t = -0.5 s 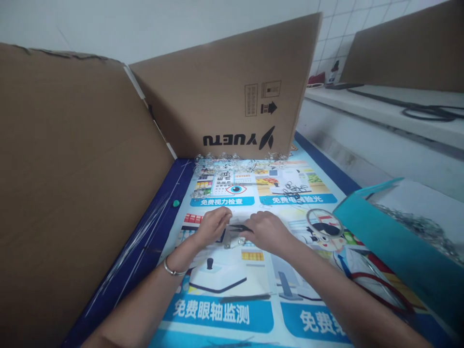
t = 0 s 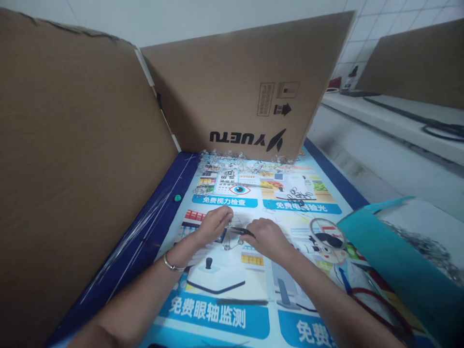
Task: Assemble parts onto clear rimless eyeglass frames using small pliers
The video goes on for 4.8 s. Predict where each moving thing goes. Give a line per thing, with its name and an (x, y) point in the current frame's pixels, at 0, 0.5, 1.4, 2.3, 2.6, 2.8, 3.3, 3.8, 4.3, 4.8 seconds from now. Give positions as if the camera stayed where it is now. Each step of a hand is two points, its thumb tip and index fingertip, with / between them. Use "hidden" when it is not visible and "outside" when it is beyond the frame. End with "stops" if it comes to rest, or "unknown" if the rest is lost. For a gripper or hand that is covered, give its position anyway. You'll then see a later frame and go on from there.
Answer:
small dark pliers: (243, 231) (242, 235) (247, 238) (244, 246) stops
left hand: (231, 215)/(231, 221) (232, 214)/(234, 221) (225, 221)/(228, 228) (230, 226)/(232, 233) (229, 225)/(230, 231) (229, 225)/(231, 231) (229, 224)/(231, 232) (229, 227)/(231, 231) (231, 231)/(234, 235) (229, 228)/(231, 236)
right hand: (242, 236)/(250, 235) (241, 239)/(249, 239) (246, 243)/(253, 245) (241, 252)/(246, 248) (242, 252)/(247, 246) (244, 251)/(252, 249) (245, 253)/(255, 252) stops

